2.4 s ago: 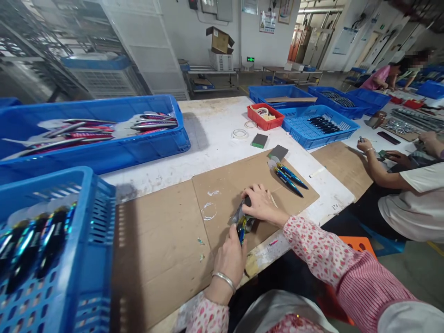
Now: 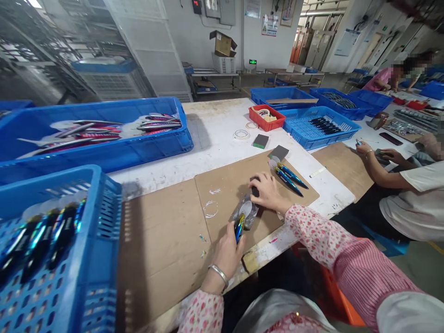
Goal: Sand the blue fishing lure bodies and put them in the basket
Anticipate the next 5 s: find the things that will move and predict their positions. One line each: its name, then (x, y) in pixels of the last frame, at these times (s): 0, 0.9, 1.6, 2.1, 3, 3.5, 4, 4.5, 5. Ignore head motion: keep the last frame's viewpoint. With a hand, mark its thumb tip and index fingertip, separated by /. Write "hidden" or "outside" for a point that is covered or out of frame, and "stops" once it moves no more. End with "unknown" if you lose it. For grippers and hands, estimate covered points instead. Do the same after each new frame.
shiny blue fishing lure: (239, 229) (229, 235) stops
dark sanding sponge with green edge: (255, 189) (252, 194) (250, 197) (235, 201) (253, 196) (237, 200) (240, 199) (250, 195) (229, 203)
left hand: (241, 236)/(235, 225) (231, 236)/(231, 229) stops
right hand: (250, 202)/(247, 194) (246, 201)/(243, 193) (239, 207)/(237, 198) (236, 208)/(234, 199) (240, 204)/(238, 196) (236, 207)/(234, 198) (237, 205)/(235, 197) (241, 203)/(239, 195) (232, 208)/(230, 199)

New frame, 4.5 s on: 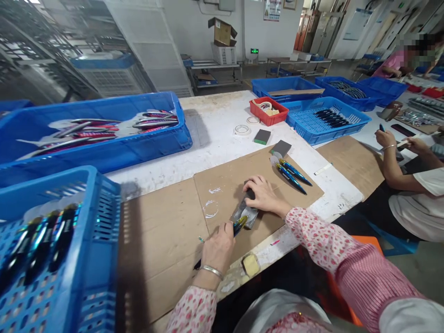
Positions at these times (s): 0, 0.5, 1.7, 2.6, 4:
shiny blue fishing lure: (232, 231) (231, 232) (240, 230) (241, 231) (230, 225)
dark sanding sponge with green edge: (250, 193) (228, 202) (250, 195) (249, 204) (259, 182)
left hand: (229, 235)/(230, 230) (228, 236)/(229, 230) (242, 233)/(237, 223) (243, 232)/(237, 222) (237, 229)/(230, 220)
right hand: (240, 201)/(238, 193) (231, 207)/(228, 198) (245, 198)/(246, 192) (245, 203)/(244, 196) (253, 177)/(255, 172)

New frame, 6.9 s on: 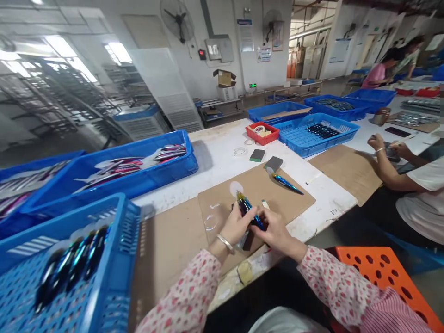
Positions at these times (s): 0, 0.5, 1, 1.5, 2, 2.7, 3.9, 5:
shiny blue fishing lure: (250, 212) (223, 261) (235, 254) (238, 252) (238, 252) (228, 263) (236, 243) (243, 245)
dark sanding sponge with green edge: (248, 240) (240, 221) (249, 212) (244, 218) (245, 222) (255, 205) (258, 206) (248, 205)
left hand: (255, 207)/(249, 204) (229, 261)/(228, 252) (237, 255)/(233, 244) (239, 254)/(235, 245) (240, 254)/(234, 245) (232, 267)/(230, 248) (239, 244)/(234, 236) (243, 247)/(239, 242)
right hand: (253, 226)/(256, 220) (238, 235)/(234, 211) (246, 231)/(241, 209) (238, 226)/(238, 218) (240, 226)/(238, 218) (235, 249)/(231, 246) (255, 217)/(254, 199) (243, 214)/(244, 212)

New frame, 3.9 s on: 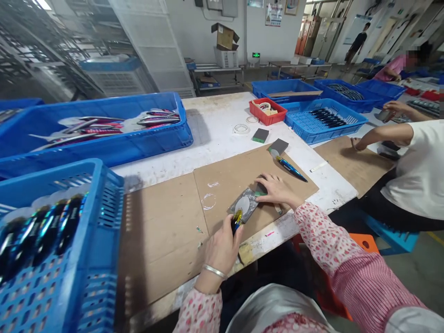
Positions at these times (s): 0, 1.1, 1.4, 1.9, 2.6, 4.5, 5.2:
dark sanding sponge with green edge: (261, 189) (250, 187) (249, 186) (248, 195) (248, 191) (261, 175) (261, 175)
white utility knife: (278, 207) (278, 207) (278, 207) (278, 207) hidden (271, 199) (270, 195)
right hand: (255, 200)/(255, 181) (244, 196)/(245, 194) (243, 198)/(244, 196) (243, 202)/(243, 200) (245, 202)/(243, 200) (270, 198)/(274, 196) (268, 207)/(273, 202)

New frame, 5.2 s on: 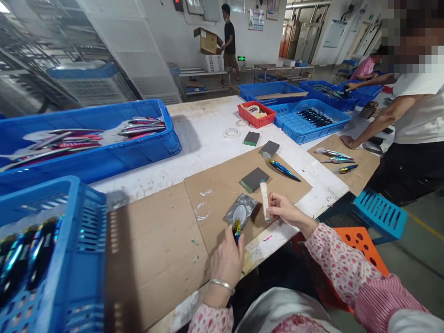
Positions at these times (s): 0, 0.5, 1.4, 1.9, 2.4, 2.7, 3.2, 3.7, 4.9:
right hand: (265, 211)/(269, 206) (256, 202)/(257, 204) (249, 210)/(251, 213) (246, 217)/(250, 221) (246, 220)/(249, 223) (248, 215)/(251, 220) (248, 215)/(251, 220) (246, 215)/(251, 221) (256, 205)/(255, 207)

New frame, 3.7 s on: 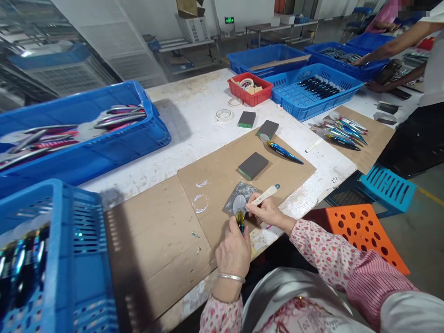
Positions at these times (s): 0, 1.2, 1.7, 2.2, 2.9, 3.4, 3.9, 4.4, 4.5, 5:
dark sanding sponge with green edge: (253, 166) (253, 166) (249, 163) (245, 183) (244, 196) (241, 181) (243, 199) (244, 202) (243, 195) (243, 202)
white utility knife: (264, 196) (269, 192) (283, 181) stops
right hand: (245, 206)/(250, 210) (255, 193)/(254, 195) (242, 177)/(245, 157) (245, 195)/(234, 171) (238, 194)/(237, 193) (239, 193)/(238, 191) (239, 200)/(237, 197) stops

